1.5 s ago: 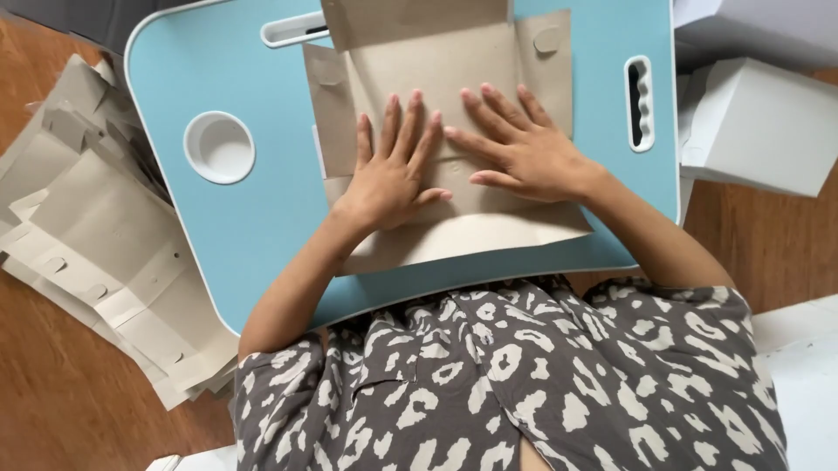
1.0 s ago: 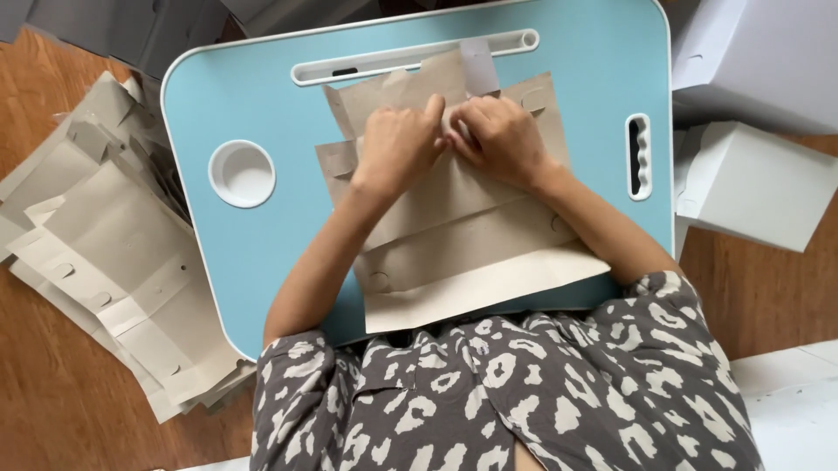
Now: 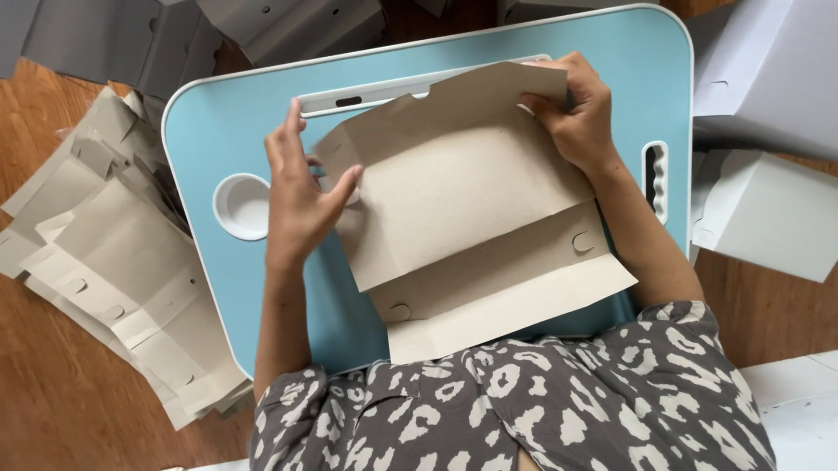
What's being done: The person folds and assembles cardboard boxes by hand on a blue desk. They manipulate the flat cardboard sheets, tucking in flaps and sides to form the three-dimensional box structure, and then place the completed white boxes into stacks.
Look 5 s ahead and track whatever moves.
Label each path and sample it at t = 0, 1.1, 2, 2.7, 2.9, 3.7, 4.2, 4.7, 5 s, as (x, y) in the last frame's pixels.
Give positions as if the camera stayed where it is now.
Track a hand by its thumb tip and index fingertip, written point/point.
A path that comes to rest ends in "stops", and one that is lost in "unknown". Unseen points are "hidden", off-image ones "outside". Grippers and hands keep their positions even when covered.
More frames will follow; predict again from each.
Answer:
white and tan folding cardboard box: (469, 209) (492, 225) (448, 200) (389, 153) (411, 148) (468, 171) (490, 267) (487, 267) (486, 225)
left hand: (357, 169)/(294, 100) (411, 226)/(383, 173) (308, 151)/(303, 135) (292, 303)/(287, 237) (293, 318)/(297, 244) (367, 268)/(363, 265) (410, 302)/(407, 291) (401, 339)/(426, 334) (399, 313)/(431, 313)
right hand: (524, 95)/(531, 73) (556, 168)/(516, 130) (548, 337)/(497, 283) (545, 265)/(528, 225) (552, 245)/(546, 195) (413, 301)/(407, 301) (432, 331)/(428, 334) (446, 346)/(444, 355) (448, 323)/(444, 333)

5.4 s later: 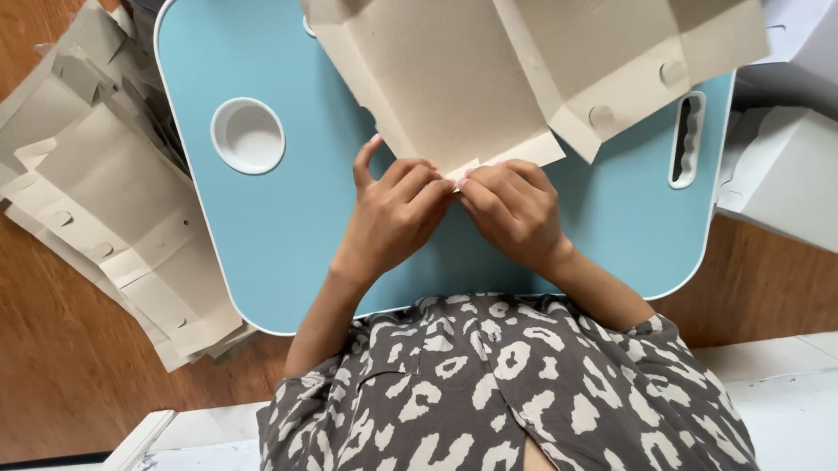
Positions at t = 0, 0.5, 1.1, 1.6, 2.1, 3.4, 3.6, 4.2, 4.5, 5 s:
white and tan folding cardboard box: (524, 59) (448, 70) (443, 64) (453, 81) (444, 88) (442, 74) (442, 73) (446, 76) (444, 78) (417, 79)
left hand: (451, 188)/(449, 188) (380, 193)/(395, 120) (448, 137)/(449, 133) (484, 165)/(475, 185) (486, 183)/(477, 201) (507, 170)/(492, 176) (501, 174)/(490, 177) (497, 170)/(503, 169) (501, 171)/(511, 167) (485, 165)/(491, 159)
right hand: (456, 189)/(458, 184) (498, 216)/(494, 149) (494, 185)/(494, 190) (501, 208)/(500, 212) (526, 220)/(512, 228) (523, 185)/(522, 200) (531, 177)/(527, 194) (533, 186)/(525, 204) (525, 172)/(522, 195) (523, 170)/(532, 154)

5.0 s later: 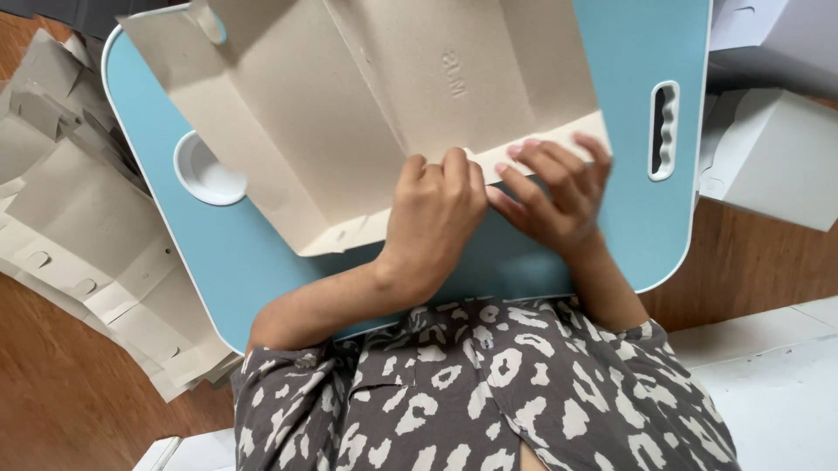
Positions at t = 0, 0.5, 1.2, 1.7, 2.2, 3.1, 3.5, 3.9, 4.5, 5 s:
white and tan folding cardboard box: (373, 98) (364, 90) (390, 81) (358, 101) (356, 102) (360, 102) (360, 97) (357, 115) (514, 87) (535, 50)
left hand: (453, 179)/(458, 171) (416, 153)/(433, 162) (440, 151)/(456, 156) (493, 163)/(503, 150) (482, 150)/(492, 160) (483, 164)/(493, 176) (478, 199)/(485, 186) (469, 219)/(491, 212) (351, 172)/(362, 174) (474, 220)/(493, 209)
right hand: (490, 183)/(497, 166) (559, 130)/(563, 125) (526, 133)/(532, 150) (503, 160)/(507, 187) (503, 177)/(505, 191) (501, 176)/(506, 192) (499, 171)/(514, 172) (497, 207)/(510, 163) (585, 185)/(554, 177) (466, 166)/(457, 127)

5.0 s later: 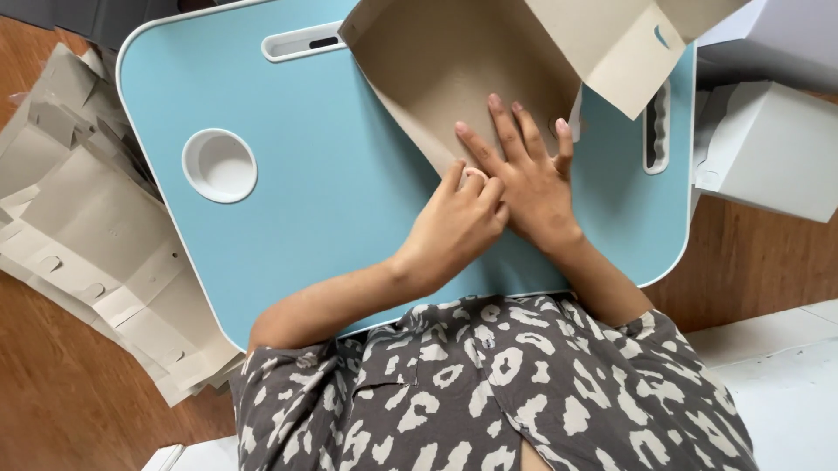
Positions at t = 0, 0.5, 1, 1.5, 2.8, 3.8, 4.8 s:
white and tan folding cardboard box: (530, 52) (530, 52) (523, 54) (551, 62) (566, 73) (580, 78) (564, 72)
left hand: (475, 217)/(493, 206) (442, 165)/(445, 180) (437, 124)/(439, 133) (458, 141)/(463, 139) (490, 161)/(494, 159) (490, 176)/(499, 175) (475, 175)/(496, 151)
right hand: (467, 166)/(457, 127) (465, 179)/(472, 120) (521, 160)/(495, 129) (537, 128)/(542, 128) (505, 210)/(511, 222) (507, 200)/(505, 207) (485, 183)/(488, 198)

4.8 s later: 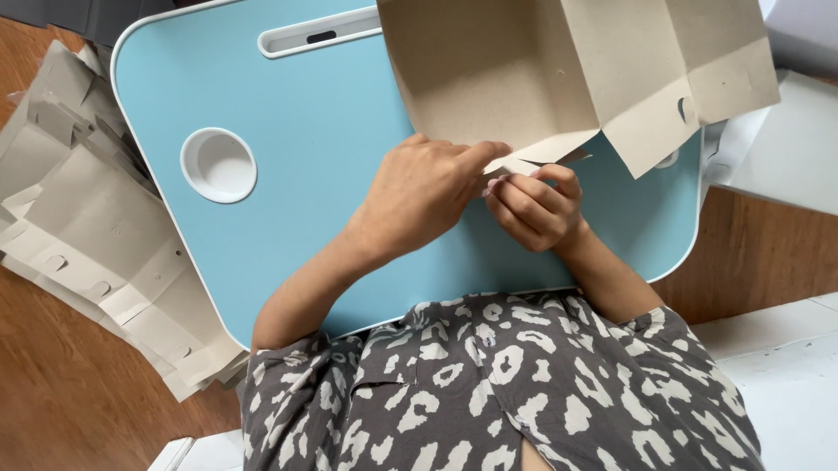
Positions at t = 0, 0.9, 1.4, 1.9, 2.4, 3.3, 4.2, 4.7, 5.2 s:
white and tan folding cardboard box: (570, 68) (565, 68) (536, 67) (485, 84) (486, 102) (487, 105) (438, 107) (401, 88) (413, 85)
left hand: (477, 175)/(498, 151) (474, 196)/(484, 175) (442, 180)/(452, 161) (482, 146)/(503, 135) (493, 172)/(510, 158) (506, 188)/(523, 179) (462, 193)/(476, 182) (357, 187)/(384, 188) (413, 208)/(400, 181)
right hand: (487, 183)/(490, 198) (495, 161)/(522, 181) (511, 145)/(508, 140) (504, 172)/(508, 187) (517, 186)/(513, 196) (526, 181)/(523, 190) (485, 191)/(497, 172) (608, 144)/(567, 122) (555, 141)/(571, 136)

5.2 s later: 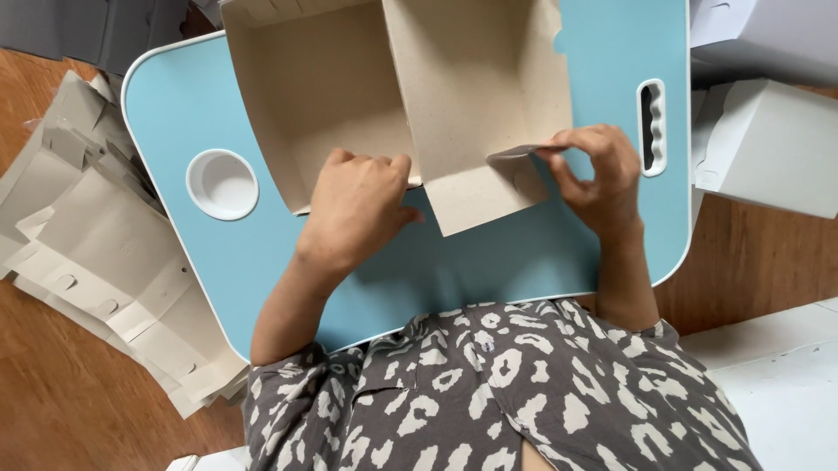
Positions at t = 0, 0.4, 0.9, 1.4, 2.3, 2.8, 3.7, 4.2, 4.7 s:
white and tan folding cardboard box: (403, 98) (391, 94) (375, 100) (382, 107) (381, 102) (368, 111) (442, 140) (396, 163) (404, 131)
left hand: (407, 216)/(394, 191) (427, 189)/(387, 186) (487, 195)/(497, 185) (490, 203)/(509, 184) (503, 204)/(499, 202) (478, 207)/(484, 207) (447, 275)/(467, 303) (273, 233)/(285, 274) (234, 139)/(253, 126)
right hand: (542, 148)/(556, 142) (509, 177)/(527, 153) (505, 182)/(515, 213) (516, 191)/(522, 215) (513, 189)/(518, 210) (494, 188)/(501, 189) (545, 245)/(701, 118) (531, 249)/(544, 180) (544, 195)/(559, 152)

